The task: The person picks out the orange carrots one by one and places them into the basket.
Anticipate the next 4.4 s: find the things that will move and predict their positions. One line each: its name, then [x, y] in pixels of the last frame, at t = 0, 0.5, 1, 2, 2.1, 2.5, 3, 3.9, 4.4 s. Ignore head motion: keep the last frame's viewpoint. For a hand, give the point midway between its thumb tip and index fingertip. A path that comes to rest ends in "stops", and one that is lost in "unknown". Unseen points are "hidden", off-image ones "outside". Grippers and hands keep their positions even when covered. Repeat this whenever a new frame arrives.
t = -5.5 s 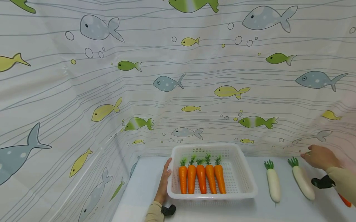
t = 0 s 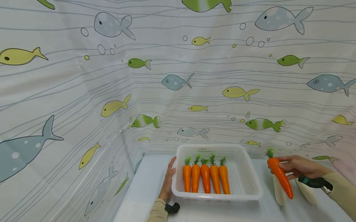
orange carrot with green top: [280, 175] [271, 173] [263, 170] [241, 171] [239, 172] [235, 173] [235, 174] [236, 176] [236, 176]
right hand: [271, 165] [262, 163] [254, 159] [235, 160] [233, 162] [230, 163] [230, 165] [230, 171] [231, 170]

